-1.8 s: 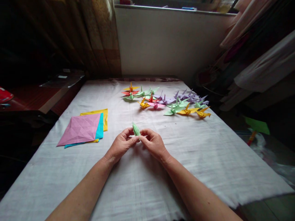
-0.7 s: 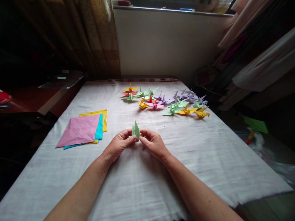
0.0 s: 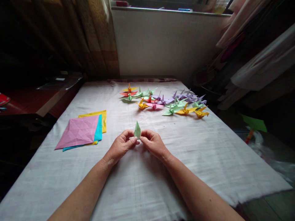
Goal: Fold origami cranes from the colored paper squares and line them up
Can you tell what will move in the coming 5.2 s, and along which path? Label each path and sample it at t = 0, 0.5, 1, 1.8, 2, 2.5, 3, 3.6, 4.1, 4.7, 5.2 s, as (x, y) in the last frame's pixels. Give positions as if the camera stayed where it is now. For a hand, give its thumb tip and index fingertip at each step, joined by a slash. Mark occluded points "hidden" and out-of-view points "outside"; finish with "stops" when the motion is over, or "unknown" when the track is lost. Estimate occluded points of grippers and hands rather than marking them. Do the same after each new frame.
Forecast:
light green origami crane: (137, 131) (137, 132) (137, 135) (139, 137) (139, 138) (137, 134) (136, 133) (136, 135) (135, 136) (136, 139) (137, 140)
left hand: (140, 139)/(136, 137) (140, 138)/(135, 134) (141, 140)/(135, 139) (143, 145)/(137, 140) (140, 141)/(135, 137) (138, 139)/(131, 135) (138, 138)/(132, 135) (138, 139)/(134, 136) (138, 139)/(134, 141) (138, 141)/(136, 141) (139, 143)/(137, 142)
right hand: (139, 138)/(138, 138) (139, 138)/(138, 137) (140, 137)/(141, 141) (139, 136)/(141, 134) (139, 136)/(142, 131) (137, 140)/(139, 137) (138, 140)/(138, 134) (140, 141)/(137, 140) (141, 142)/(136, 140) (139, 141)/(138, 140) (137, 142)/(139, 134)

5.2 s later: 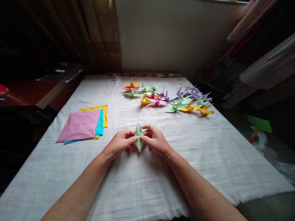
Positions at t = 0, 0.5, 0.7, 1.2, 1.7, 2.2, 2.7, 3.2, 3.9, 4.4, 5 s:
left hand: (141, 139)/(139, 138) (141, 137)/(137, 135) (141, 137)/(135, 131) (140, 137)/(136, 131) (139, 135)/(136, 133) (140, 135)/(138, 133) (140, 134)/(137, 133) (139, 134)/(134, 135) (140, 136)/(134, 140) (141, 136)/(139, 138) (136, 130)/(133, 132)
right hand: (139, 138)/(141, 130) (140, 136)/(142, 129) (140, 135)/(143, 130) (140, 136)/(142, 130) (139, 138)/(139, 133) (140, 136)/(137, 133) (140, 135)/(138, 134) (137, 134)/(138, 137) (138, 134)/(141, 138) (139, 130)/(139, 133) (139, 132)/(141, 135)

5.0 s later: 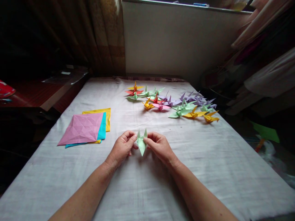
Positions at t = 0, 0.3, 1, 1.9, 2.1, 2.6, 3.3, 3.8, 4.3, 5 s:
light green origami crane: (142, 143) (142, 143) (142, 141) (144, 143) (144, 142) (143, 144) (141, 148) (139, 144) (138, 144) (138, 148)
left hand: (140, 136)/(136, 137) (142, 140)/(136, 135) (143, 140)/(141, 140) (146, 144)/(141, 143) (146, 144)/(142, 143) (145, 144)/(141, 135) (146, 145)/(143, 146) (144, 140)/(143, 140) stops

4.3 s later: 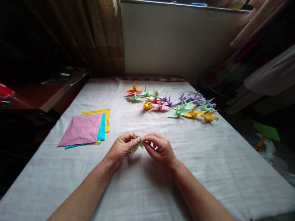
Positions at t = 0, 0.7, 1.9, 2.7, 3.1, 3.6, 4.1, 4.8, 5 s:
light green origami crane: (138, 144) (138, 148) (139, 149) (143, 142) (141, 143) (143, 143) (143, 138) stops
left hand: (143, 139)/(141, 139) (143, 139)/(141, 140) (144, 141)/(141, 144) (140, 140)/(139, 138) (137, 140)/(138, 141) (138, 141)/(140, 139) (139, 137)/(134, 142) (137, 135)/(131, 143) (137, 135)/(130, 142)
right hand: (146, 142)/(142, 143) (143, 142)/(143, 146) (145, 142)/(146, 146) (147, 138)/(144, 137) (148, 137)/(145, 137) (147, 136)/(147, 131) (150, 133)/(150, 129) (153, 133)/(152, 129) (153, 132)/(153, 129)

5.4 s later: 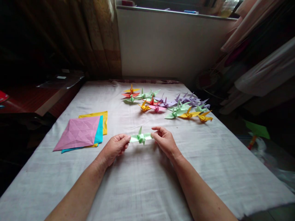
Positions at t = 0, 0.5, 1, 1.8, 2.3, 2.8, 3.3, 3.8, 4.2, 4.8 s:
light green origami crane: (141, 138) (141, 137) (140, 138) (154, 115) (157, 113) stops
left hand: (134, 137)/(127, 143) (134, 135)/(129, 142) (131, 133)/(129, 136) (128, 132)/(128, 134) (129, 132)/(128, 135) (129, 132)/(129, 135) (127, 134)/(125, 134) (95, 140)/(89, 132) (93, 141)/(91, 135) (90, 140)/(94, 137)
right hand: (151, 133)/(151, 130) (152, 131)/(150, 129) (150, 133)/(152, 138) (158, 119)/(159, 123) (161, 116)/(163, 118) (159, 123)/(161, 126) (156, 132)/(157, 135) stops

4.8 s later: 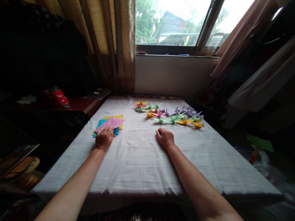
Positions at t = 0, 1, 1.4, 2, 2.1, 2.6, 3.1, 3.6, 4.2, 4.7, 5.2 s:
pink paper square: (110, 124) (140, 136) stops
left hand: (113, 129)/(115, 129) (130, 142)/(134, 140) (130, 139)/(132, 140) (133, 141)/(137, 138) (135, 145)/(139, 138) (136, 149)/(139, 140) (136, 150)/(140, 141) (135, 151)/(139, 141) (119, 151)/(124, 145) (119, 148)/(123, 145) (126, 154)/(133, 142)
right hand: (157, 131)/(158, 134) (151, 142)/(148, 139) (151, 139)/(151, 139) (151, 136)/(151, 136) (151, 136)/(151, 137) (151, 137)/(150, 139) (144, 140)/(149, 137) (154, 139)/(155, 134) (155, 139)/(156, 136) stops

